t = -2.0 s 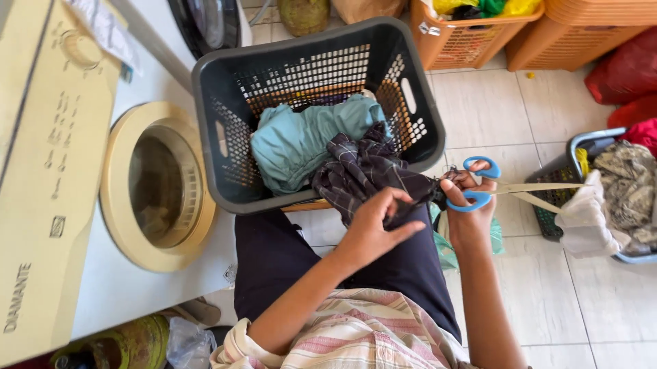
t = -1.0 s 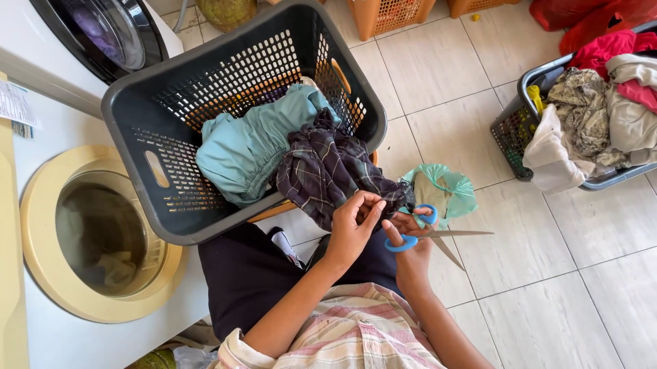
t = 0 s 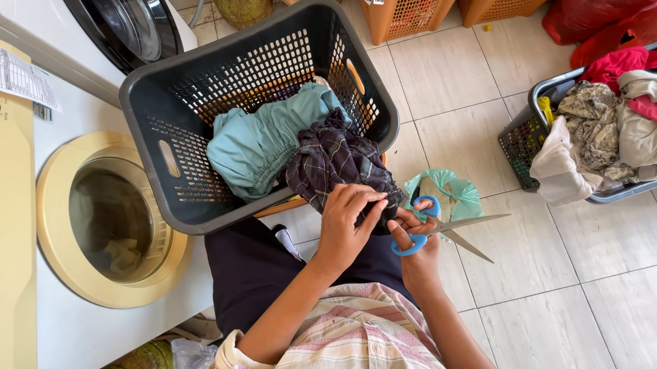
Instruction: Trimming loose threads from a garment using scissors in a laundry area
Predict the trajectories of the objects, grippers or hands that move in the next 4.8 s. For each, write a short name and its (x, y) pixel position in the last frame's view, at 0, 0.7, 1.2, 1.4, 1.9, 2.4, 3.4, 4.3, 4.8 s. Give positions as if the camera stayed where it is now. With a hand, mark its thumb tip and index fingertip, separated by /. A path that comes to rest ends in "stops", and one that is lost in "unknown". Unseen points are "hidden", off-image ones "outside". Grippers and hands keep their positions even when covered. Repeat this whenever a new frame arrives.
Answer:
blue-handled scissors: (441, 227) (441, 230) (434, 222) (438, 220) (439, 218) (437, 218) (418, 229) (437, 217) (440, 220)
left hand: (387, 201)/(386, 198) (375, 204)/(378, 204) (374, 205)/(380, 205) (378, 215)/(374, 195) (376, 211)/(374, 209) (376, 209)/(374, 206) (359, 199)/(359, 198) (371, 211)/(362, 209) (369, 221)/(366, 217)
right hand: (390, 223)/(418, 207) (394, 222)/(422, 211) (391, 216)/(421, 206) (392, 214)/(422, 205) (393, 211)/(422, 202) (391, 213)/(420, 202) (370, 226)/(401, 210) (394, 207)/(426, 198) (398, 209)/(431, 202)

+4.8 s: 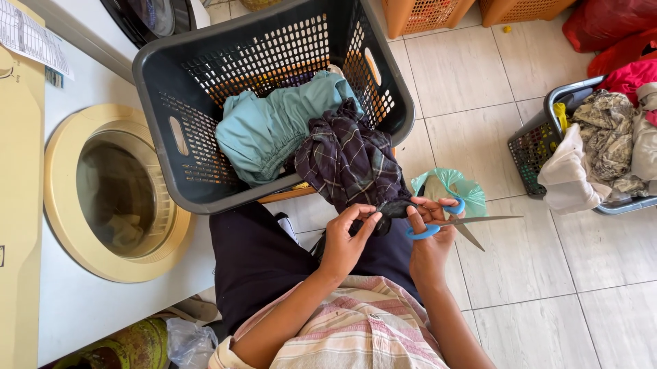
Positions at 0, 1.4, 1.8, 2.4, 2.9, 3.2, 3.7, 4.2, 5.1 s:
blue-handled scissors: (453, 221) (438, 206) (418, 206) (405, 199) (400, 201) (399, 201) (398, 202) (392, 203) (468, 218)
left hand: (380, 216)/(378, 213) (380, 210)/(379, 210) (378, 211)/(374, 210) (376, 210)/(371, 209) (376, 209)/(369, 209) (378, 209)/(371, 209) (380, 208)/(371, 209) (379, 207)/(370, 208) (436, 139)/(428, 143)
right hand: (411, 207)/(444, 203) (434, 224)/(451, 201) (436, 222)/(441, 199) (424, 216)/(422, 187) (420, 212)/(416, 188) (421, 211)/(417, 187) (430, 204)/(417, 183) (424, 202)/(413, 184) (459, 239)/(482, 235)

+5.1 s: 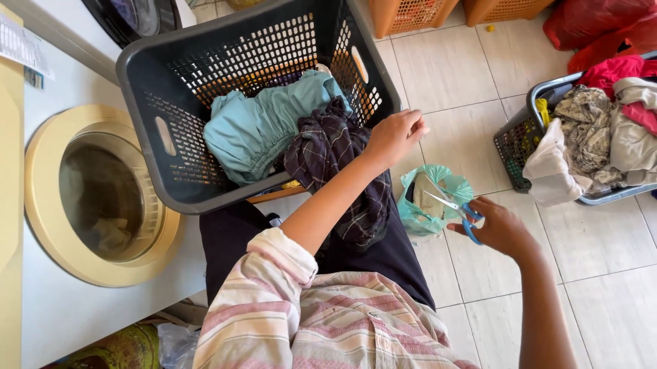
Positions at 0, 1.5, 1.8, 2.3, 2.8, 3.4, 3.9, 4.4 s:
blue-handled scissors: (458, 208) (433, 212) (466, 215) (469, 216) (467, 223) (462, 231) (439, 224) (438, 224)
left hand: (425, 129)/(417, 133) (371, 220)/(373, 216) (394, 204)/(398, 199) (403, 215)/(399, 196) (387, 207)/(392, 203) (391, 209)/(390, 210) (386, 218)/(387, 219) (386, 226)/(384, 216)
right hand: (449, 228)/(472, 224) (388, 214)/(411, 212) (409, 206)/(437, 205) (417, 205)/(441, 208) (417, 211)/(438, 216) (414, 219)/(435, 223) (388, 225)/(425, 197) (391, 218)/(422, 213)

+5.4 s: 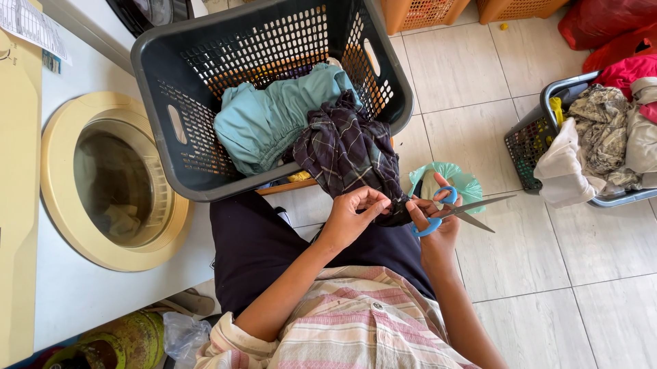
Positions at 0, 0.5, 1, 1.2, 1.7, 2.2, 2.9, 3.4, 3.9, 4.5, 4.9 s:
blue-handled scissors: (453, 210) (427, 247) (430, 218) (433, 200) (456, 165) (458, 167) (404, 248) (402, 238) (402, 225) (402, 221) (455, 218)
left hand: (386, 205)/(388, 203) (385, 202)/(386, 203) (394, 247)/(387, 223) (386, 233)/(383, 226) (402, 212)/(397, 199) (390, 196)/(393, 195) (391, 196)/(390, 196) (393, 199)/(391, 198) (394, 201)/(395, 200) (398, 198)/(398, 199) (437, 157)/(425, 161)
right hand: (406, 199)/(440, 191) (403, 263)/(400, 262) (399, 229)/(420, 209) (396, 211)/(417, 193) (416, 167)/(440, 163) (420, 170)/(444, 170) (388, 267)/(383, 273) (389, 256)/(382, 264) (390, 239)/(392, 258) (390, 238)/(399, 260) (439, 224)/(425, 240)

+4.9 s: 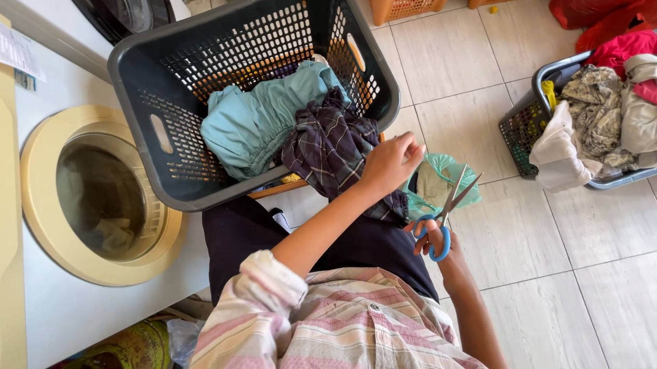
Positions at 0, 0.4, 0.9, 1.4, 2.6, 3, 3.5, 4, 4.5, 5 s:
blue-handled scissors: (445, 212) (458, 210) (445, 198) (442, 206) (381, 239) (380, 230) (381, 227) (382, 229) (381, 243) (383, 240)
left hand: (423, 152)/(411, 157) (416, 171)/(420, 152) (398, 206)/(386, 196) (369, 196)/(372, 196) (368, 197)/(366, 198) (370, 196)/(370, 196) (371, 198)/(372, 196) (374, 198)/(375, 198) (368, 196)/(367, 198) (372, 200)/(371, 202)
right hand: (429, 220)/(417, 236) (426, 211)/(436, 211) (401, 199)/(423, 192) (396, 201)/(420, 196) (369, 249)/(369, 274) (369, 242)/(371, 269) (369, 241)/(377, 271) (371, 236)/(375, 269) (372, 254)/(377, 283) (375, 248)/(374, 278)

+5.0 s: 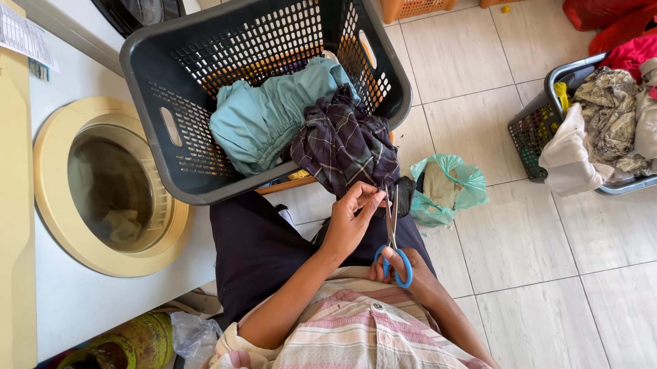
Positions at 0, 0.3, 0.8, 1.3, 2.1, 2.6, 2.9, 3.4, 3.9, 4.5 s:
blue-handled scissors: (392, 240) (396, 236) (452, 225) (467, 213) (464, 185) (464, 198) (418, 234) (391, 236) (393, 223) (401, 223)
left hand: (383, 200)/(382, 201) (385, 200)/(383, 201) (441, 144)/(425, 147) (432, 197)/(421, 186) (382, 196)/(387, 194) (375, 190)/(378, 188) (373, 188)/(376, 188) (374, 188)/(377, 190) (383, 193)/(385, 191) (385, 190)/(389, 190)
right hand: (384, 248)/(381, 278) (388, 243)/(383, 274) (440, 229)/(418, 250) (437, 206)/(439, 207) (422, 188)/(441, 178) (427, 193)/(440, 183) (401, 253)/(392, 258) (380, 249)/(376, 270) (382, 232)/(377, 258) (387, 232)/(386, 258)

